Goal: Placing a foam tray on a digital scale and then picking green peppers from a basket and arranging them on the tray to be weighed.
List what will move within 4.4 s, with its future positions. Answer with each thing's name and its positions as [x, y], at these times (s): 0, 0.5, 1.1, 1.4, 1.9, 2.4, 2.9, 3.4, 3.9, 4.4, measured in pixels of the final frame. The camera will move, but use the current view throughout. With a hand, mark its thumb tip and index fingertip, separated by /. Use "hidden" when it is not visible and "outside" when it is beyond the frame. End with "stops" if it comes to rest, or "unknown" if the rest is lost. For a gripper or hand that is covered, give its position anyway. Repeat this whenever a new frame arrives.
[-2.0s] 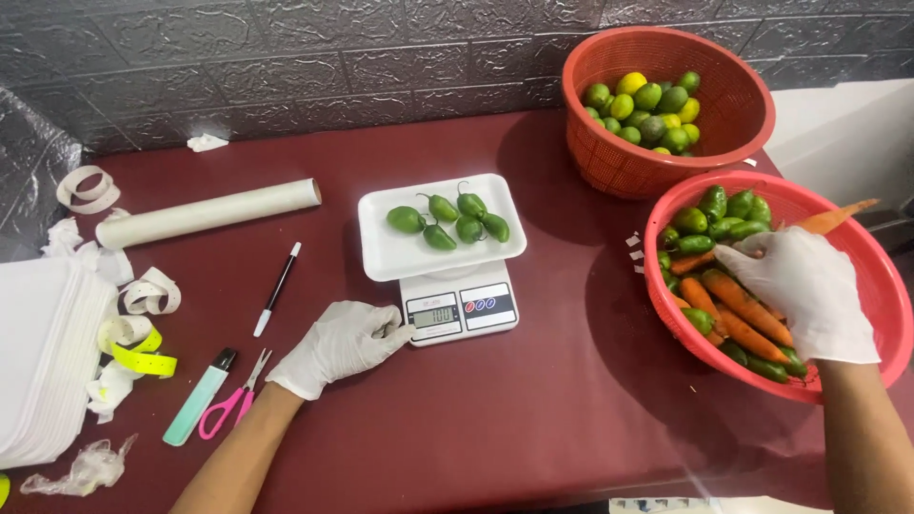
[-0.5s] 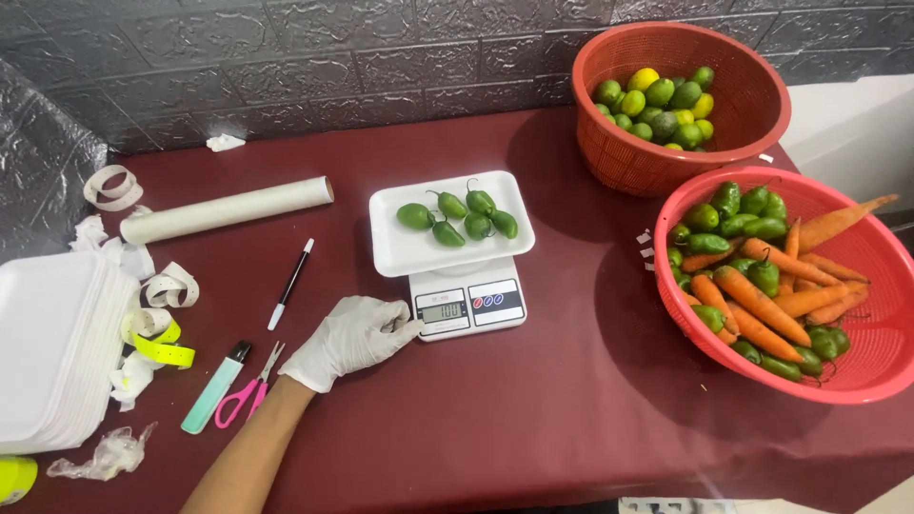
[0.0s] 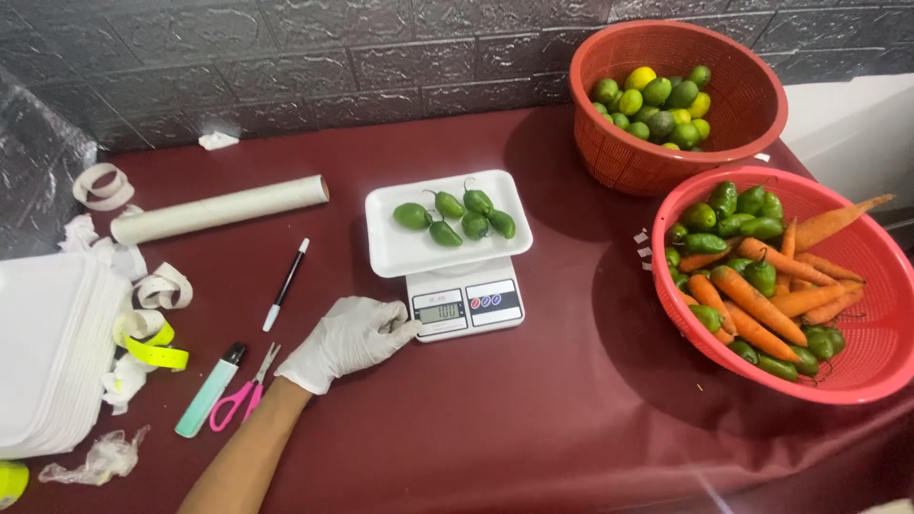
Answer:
green pepper: [760, 277] [760, 277] [776, 239] [536, 236] [408, 235] stops
orange carrot: [785, 264] [785, 264] [785, 264] [785, 264] [785, 264] [785, 264] [785, 264] [748, 266] [764, 266] [764, 266]
left hand: [420, 329]/[393, 336] [414, 322]/[382, 335] [413, 324]/[383, 338] [417, 328]/[388, 337] [412, 328]/[385, 336] [411, 323]/[378, 337] [412, 324]/[380, 338] [404, 319]/[377, 336] [408, 318]/[378, 335] [411, 320]/[374, 333]

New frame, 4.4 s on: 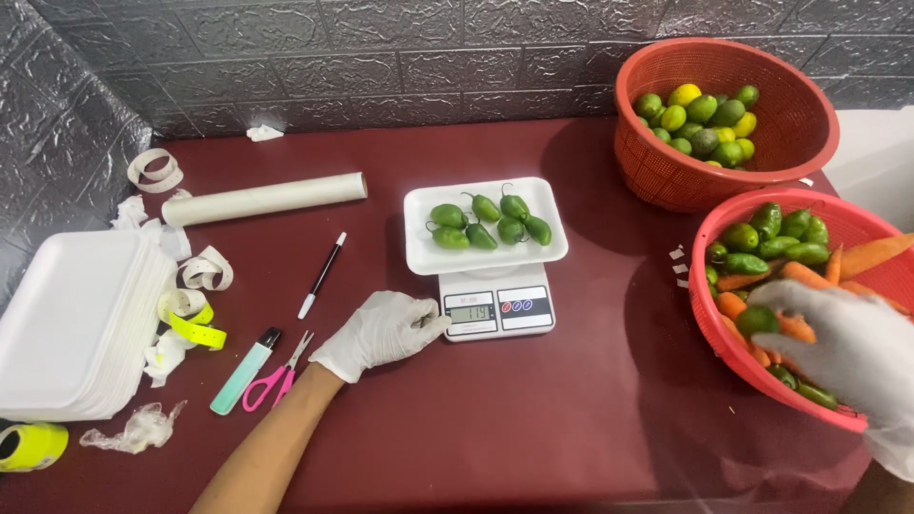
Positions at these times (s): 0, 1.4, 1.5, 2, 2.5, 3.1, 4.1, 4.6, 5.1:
round green pepper: [757, 321] [537, 197] stops
slender green pepper: hidden hidden hidden hidden hidden hidden [528, 180] [468, 174] [457, 197]
left hand: [445, 319]/[408, 329] [447, 323]/[419, 331] [447, 324]/[418, 331] [447, 324]/[421, 332] [447, 324]/[420, 330] [441, 320]/[409, 331] [441, 323]/[417, 332] [412, 269]/[418, 297] [413, 271]/[423, 289]
right hand: [759, 340]/[758, 301] [626, 145]/[562, 161] [624, 154]/[561, 171] [621, 169]/[560, 189] [621, 176]/[569, 192] [799, 223]/[778, 205] [519, 197]/[513, 160] [460, 191]/[460, 173] [453, 200]/[448, 190]

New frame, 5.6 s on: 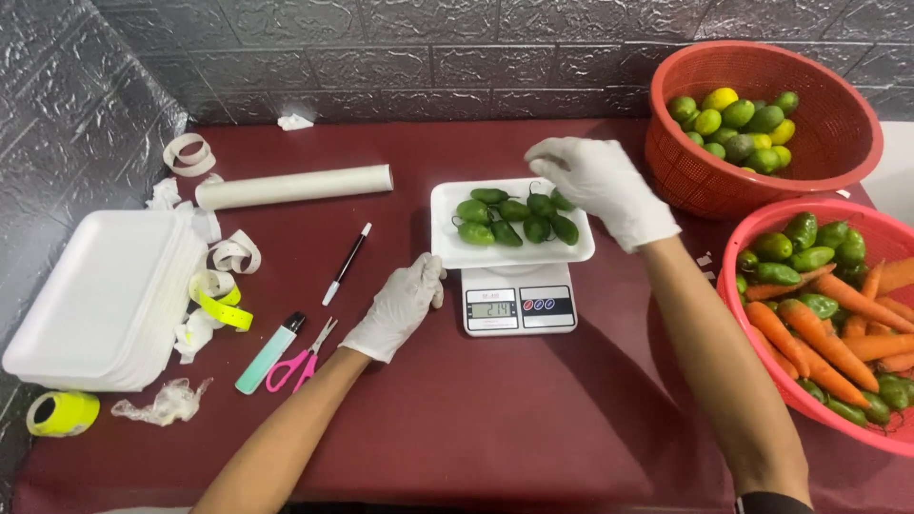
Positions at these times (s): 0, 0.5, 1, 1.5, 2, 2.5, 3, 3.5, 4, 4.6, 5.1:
green pepper with curled stem: [777, 273] [787, 272] [796, 272] [753, 242] [499, 240] [466, 246] [474, 246] stops
large green pepper: [773, 247] [773, 247] [773, 247] [773, 247] [773, 247] [773, 247] [773, 247] [773, 247] [766, 254] [649, 217] [542, 242]
left hand: [432, 256]/[446, 283] [430, 257]/[441, 287] [439, 261]/[447, 289] [437, 263]/[441, 295] [435, 261]/[441, 300] [437, 264]/[440, 295] [433, 261]/[440, 294] [434, 268]/[440, 288] [423, 286]/[445, 281] [427, 286]/[442, 282] [441, 265]/[448, 281]
right hand: [532, 167]/[528, 158] [720, 231]/[706, 228] [797, 284]/[787, 263] [775, 251]/[746, 236] [494, 254]/[497, 225] [466, 260]/[476, 252] [501, 252]/[505, 240] [795, 279]/[781, 250] [753, 262]/[768, 251] [672, 241]/[649, 205] [556, 260]/[545, 229]

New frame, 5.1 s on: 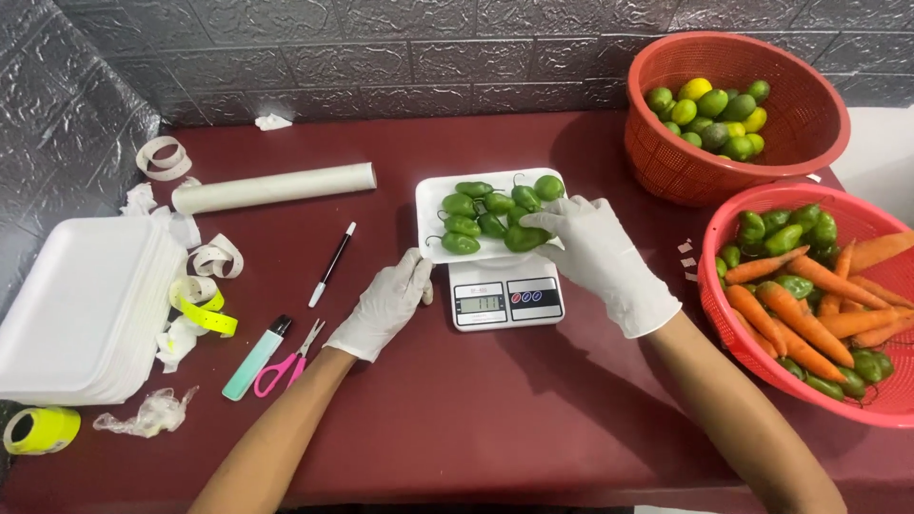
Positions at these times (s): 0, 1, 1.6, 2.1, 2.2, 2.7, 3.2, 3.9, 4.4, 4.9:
large green pepper: [526, 236] [543, 185] [785, 227] hidden hidden hidden hidden hidden hidden hidden
small green pepper: hidden hidden hidden [773, 198] [730, 171] [551, 188] [429, 200] stops
left hand: [426, 262]/[434, 278] [420, 256]/[433, 269] [424, 255]/[427, 279] [422, 256]/[421, 279] [422, 259]/[423, 273] [421, 254]/[430, 251] stops
right hand: [540, 252]/[528, 223] [558, 200]/[554, 184] [765, 239]/[772, 230] [765, 206]/[787, 197] [728, 185]/[729, 164] [455, 188]/[443, 186] [434, 201]/[420, 202] [448, 174]/[434, 175] [460, 171]/[446, 166] [479, 174]/[467, 174]

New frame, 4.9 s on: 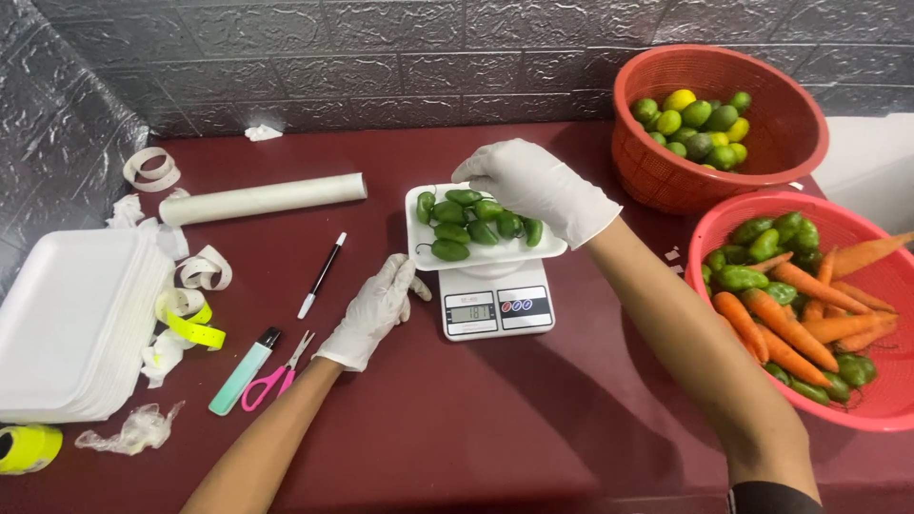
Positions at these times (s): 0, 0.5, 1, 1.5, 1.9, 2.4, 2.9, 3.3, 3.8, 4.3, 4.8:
narrow green pepper: hidden hidden [763, 248] [724, 188] [643, 203] [560, 220] [542, 233] stops
right hand: [470, 185]/[458, 184] [723, 199]/[701, 191] [761, 264]/[753, 246] [711, 214]/[713, 161] [581, 235]/[570, 229] [560, 237]/[543, 211] [546, 224]/[535, 208] [569, 226]/[559, 214] [594, 235]/[586, 217] [597, 239]/[591, 210] [562, 238]/[556, 228]

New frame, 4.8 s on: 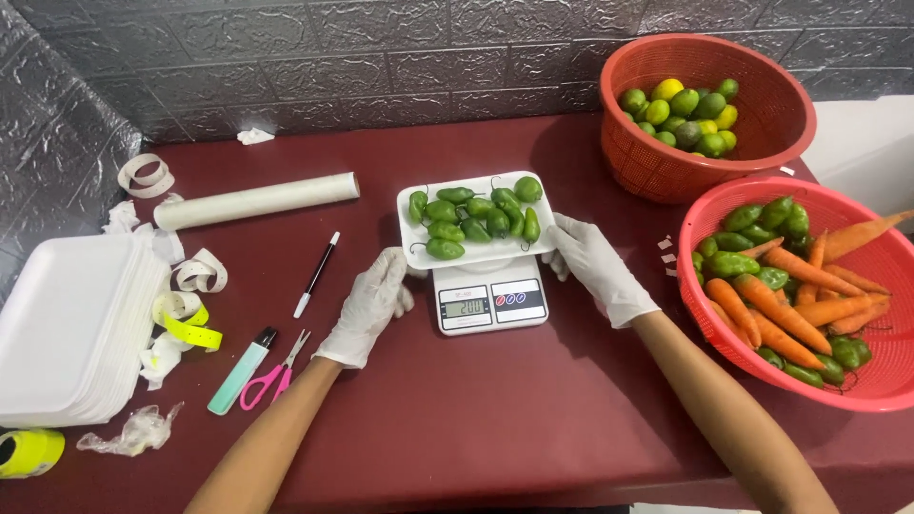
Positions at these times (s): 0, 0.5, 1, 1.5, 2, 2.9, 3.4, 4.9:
white foam tray: [477, 220] [456, 242] [446, 237] [424, 223] [428, 223] [462, 274] stops
white digital scale: [488, 286] [488, 286] [487, 283] [487, 273] [525, 202] [548, 168] stops
left hand: [398, 260]/[411, 262] [379, 245]/[405, 243] [361, 240]/[386, 231] [340, 233]/[362, 222] [341, 231]/[363, 222] [431, 282]/[400, 232] [435, 274]/[425, 232] [461, 301]/[446, 249]
right hand: [550, 229]/[545, 219] [525, 256]/[526, 241] [525, 319]/[527, 295] [511, 333]/[499, 300] [536, 262]/[530, 230] [472, 276]/[481, 234] [473, 300]/[483, 235] [468, 312]/[471, 241]

